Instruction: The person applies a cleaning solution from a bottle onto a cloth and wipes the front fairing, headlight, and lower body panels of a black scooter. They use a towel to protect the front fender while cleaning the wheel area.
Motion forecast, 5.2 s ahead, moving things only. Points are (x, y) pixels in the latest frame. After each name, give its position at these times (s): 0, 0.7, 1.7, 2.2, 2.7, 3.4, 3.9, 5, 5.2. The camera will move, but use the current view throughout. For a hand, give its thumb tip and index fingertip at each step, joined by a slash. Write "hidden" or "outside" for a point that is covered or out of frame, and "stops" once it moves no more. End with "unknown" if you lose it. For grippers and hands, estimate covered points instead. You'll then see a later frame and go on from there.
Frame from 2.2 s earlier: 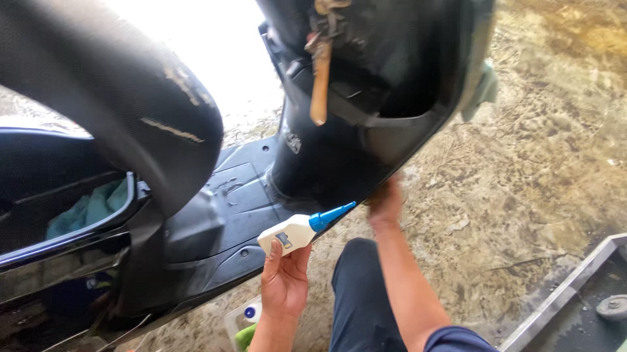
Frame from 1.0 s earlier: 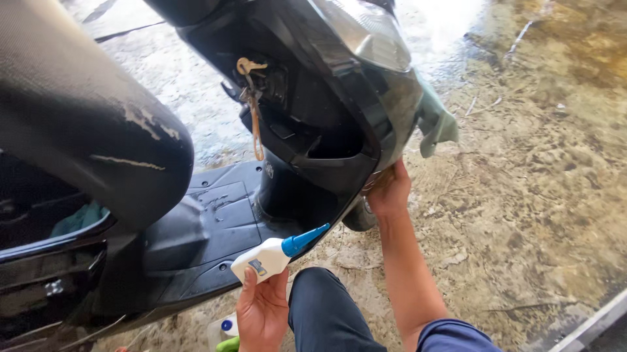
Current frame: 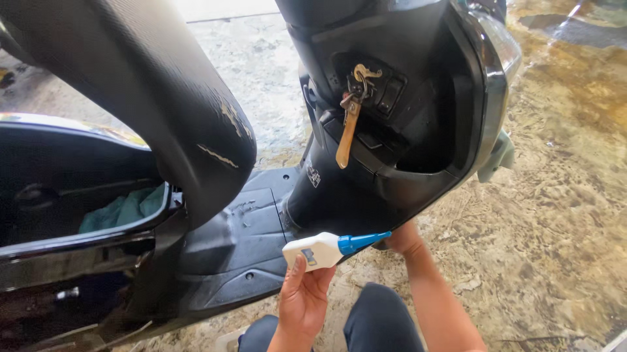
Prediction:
white squeeze bottle with blue nozzle: (322, 250) (321, 258) (348, 251) (357, 244) (360, 254) (361, 255) (344, 259) (388, 237) (407, 240)
brown sponge cloth: hidden hidden hidden (375, 132) hidden hidden hidden (440, 217) (439, 221)
left hand: (297, 257)/(306, 245) (295, 260)/(307, 251) (327, 261)/(328, 242) (342, 259)/(344, 240) (348, 269)/(344, 252) (344, 270)/(349, 253) (326, 272)/(332, 256) (379, 252)/(367, 237) (406, 256)/(388, 238)
right hand: (388, 215)/(377, 203) (376, 214)/(359, 209) (384, 217)/(372, 201) (369, 217)/(355, 204) (349, 208)/(336, 198) (335, 222)/(326, 218) (349, 230)/(342, 240) (468, 214)/(449, 200) (468, 217)/(450, 204)

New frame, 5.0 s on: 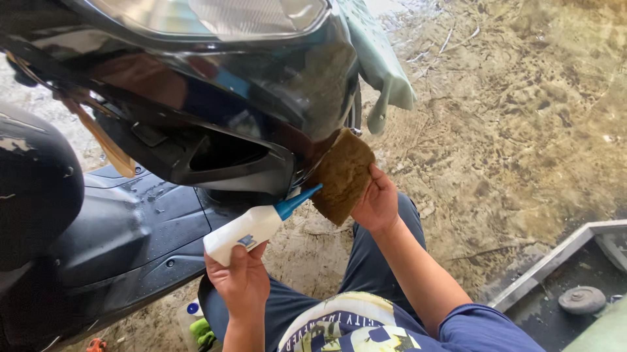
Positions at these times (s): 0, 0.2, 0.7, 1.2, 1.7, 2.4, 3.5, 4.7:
white squeeze bottle with blue nozzle: (253, 227) (274, 227) (290, 225) (245, 238) (222, 235) (213, 231) (213, 240) (213, 262)
brown sponge cloth: (341, 176) (339, 180) (342, 184) (327, 169) (313, 192) hidden (320, 179) hidden
left hand: (237, 250)/(226, 233) (271, 246)/(250, 229) (290, 240)/(266, 226) (225, 255)/(236, 237) (201, 253)/(213, 235) (192, 249)/(203, 230) (192, 257)/(202, 239) (195, 281)/(196, 261)
right hand: (373, 166)/(349, 154) (373, 169)/(349, 159) (374, 171)/(348, 163) (351, 151)/(328, 147) (303, 188)/(294, 183) (265, 189)/(260, 181) (320, 160)/(305, 154) (254, 191)/(247, 187)

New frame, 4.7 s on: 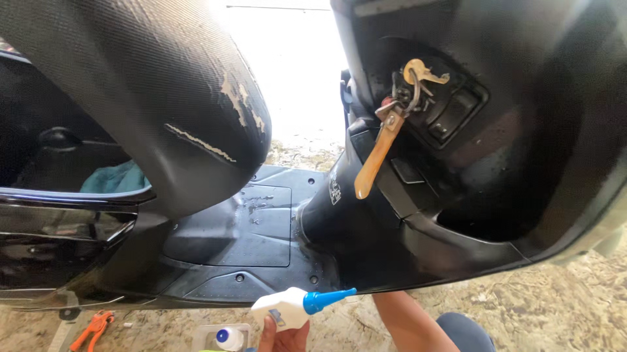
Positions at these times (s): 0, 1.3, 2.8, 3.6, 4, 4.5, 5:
white squeeze bottle with blue nozzle: (291, 307) (332, 302) (330, 269) (331, 272) (321, 264) (323, 276) (336, 285)
brown sponge cloth: hidden hidden (544, 320) (482, 274) (490, 273) (427, 284) (391, 298)
left hand: (268, 317)/(276, 297) (306, 308)/(315, 287) (309, 266)/(326, 254) (310, 270)/(327, 257) (299, 264)/(316, 251) (299, 276)/(318, 263) (313, 282)/(328, 270)
right hand: (346, 255)/(339, 247) (381, 248)/(370, 240) (565, 313)/(604, 309) (441, 295)/(503, 271) (448, 288)/(517, 276) (397, 295)/(448, 282) (413, 290)/(388, 268)

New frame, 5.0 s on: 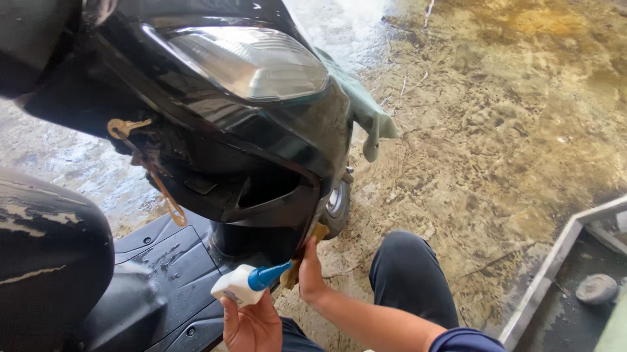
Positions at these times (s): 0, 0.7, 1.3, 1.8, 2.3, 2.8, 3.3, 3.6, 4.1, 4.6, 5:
white squeeze bottle with blue nozzle: (244, 284) (275, 272) (241, 267) (235, 261) (226, 273) (241, 270) (248, 274) (264, 272) (282, 263) (267, 268) (290, 301)
brown sponge cloth: (302, 254) (308, 253) (340, 139) (324, 160) (315, 221) (302, 233) (324, 215) (311, 234) (310, 238) (353, 189) (344, 166)
left hand: (221, 298)/(231, 277) (252, 285)/(265, 267) (221, 278)/(231, 260) (214, 272)/(226, 254) (207, 285)/(218, 266) (218, 283)/(228, 267) (226, 286)/(237, 270) (242, 281)/(254, 261) (262, 274)/(269, 249) (257, 297)/(248, 266) (270, 349)/(236, 324)
right hand: (312, 236)/(287, 234) (308, 239)/(291, 247) (327, 180)/(339, 143) (307, 180)/(314, 135) (295, 240)/(300, 211) (293, 251)/(288, 235) (323, 212)/(323, 196) (321, 218)/(303, 216) (313, 211)/(302, 216) (357, 189)/(342, 184) (343, 201)/(339, 165)

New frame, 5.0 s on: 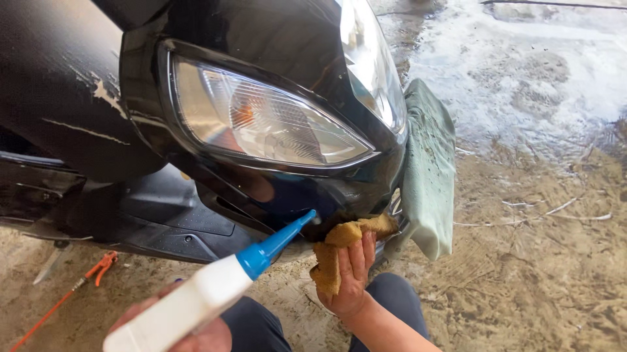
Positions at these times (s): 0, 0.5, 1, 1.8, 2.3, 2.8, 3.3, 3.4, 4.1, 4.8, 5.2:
white squeeze bottle with blue nozzle: (196, 298) (263, 321) (235, 350) (174, 311) (180, 282) (188, 269) (189, 272) (186, 275) (154, 299) (164, 281) (195, 280)
brown sponge cloth: (345, 242) (347, 241) (353, 232) (345, 227) (336, 201) (366, 221) (328, 213) (343, 226) (304, 240) (291, 262) (309, 250)
left hand: (142, 315)/(151, 274) outside/(220, 338) outside outside/(156, 304) (147, 308)/(161, 280) (153, 287)/(169, 262) (158, 291)/(177, 267) (155, 295)/(173, 265) (133, 322)/(155, 292) (137, 306)/(159, 283) (167, 295)/(189, 267)
right hand: (315, 270)/(340, 238) (322, 269)/(346, 238) (327, 264)/(351, 228) (321, 247)/(322, 217) (327, 242)/(333, 204) (342, 243)/(354, 205) (319, 250)/(316, 213) (321, 253)/(316, 218) (283, 264)/(261, 243) (280, 262)/(264, 251) (297, 265)/(284, 251)

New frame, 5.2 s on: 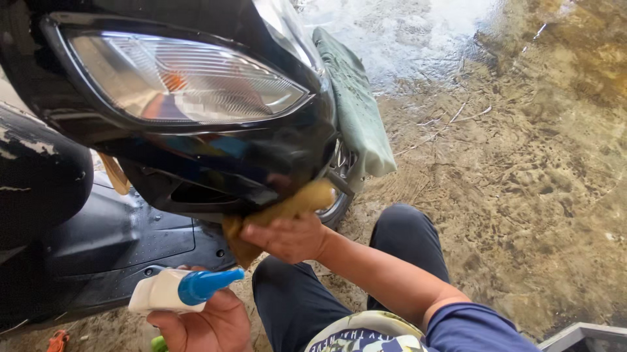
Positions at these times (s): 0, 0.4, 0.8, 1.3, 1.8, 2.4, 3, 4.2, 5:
white squeeze bottle with blue nozzle: (174, 291) (232, 282) (244, 288) (324, 241) (356, 215) hidden hidden (340, 234) (344, 243)
brown sponge cloth: (276, 215) (299, 218) (310, 220) (369, 203) (377, 189) (376, 162) hidden hidden hidden
left hand: (151, 318)/(162, 283) (207, 310)/(208, 277) (237, 316)/(232, 288) (329, 257)/(310, 250) (365, 210)/(349, 217) (342, 226)/(332, 221) (324, 219)/(326, 210) (340, 250)/(335, 238) (344, 259)/(339, 245)
right hand: (271, 234)/(253, 226) (303, 229)/(289, 227) (313, 210)/(309, 204) (357, 164)/(346, 179) (364, 162)/(350, 176) (375, 140)/(363, 151) (339, 119)/(331, 101) (323, 175)/(306, 162) (368, 123)/(354, 127)

